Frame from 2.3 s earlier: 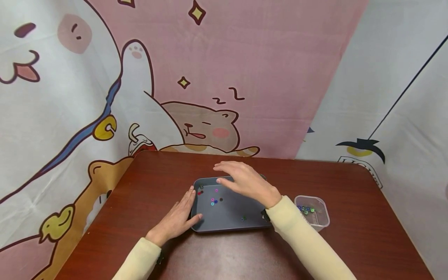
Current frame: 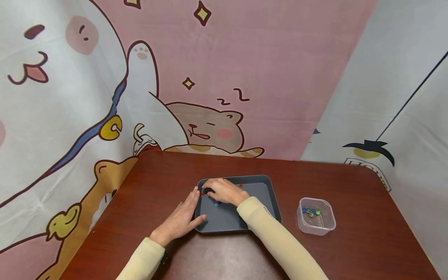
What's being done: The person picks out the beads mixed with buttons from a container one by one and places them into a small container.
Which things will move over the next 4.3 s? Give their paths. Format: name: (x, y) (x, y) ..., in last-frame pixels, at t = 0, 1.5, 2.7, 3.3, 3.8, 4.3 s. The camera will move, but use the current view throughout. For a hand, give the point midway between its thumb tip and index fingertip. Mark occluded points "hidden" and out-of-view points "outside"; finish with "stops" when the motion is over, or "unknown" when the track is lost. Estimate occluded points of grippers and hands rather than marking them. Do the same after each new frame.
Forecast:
small green bead: hidden hidden hidden (270, 186) (295, 192) (312, 204)
right hand: (208, 192) (215, 190) (244, 186) (275, 188) (301, 193) (318, 205)

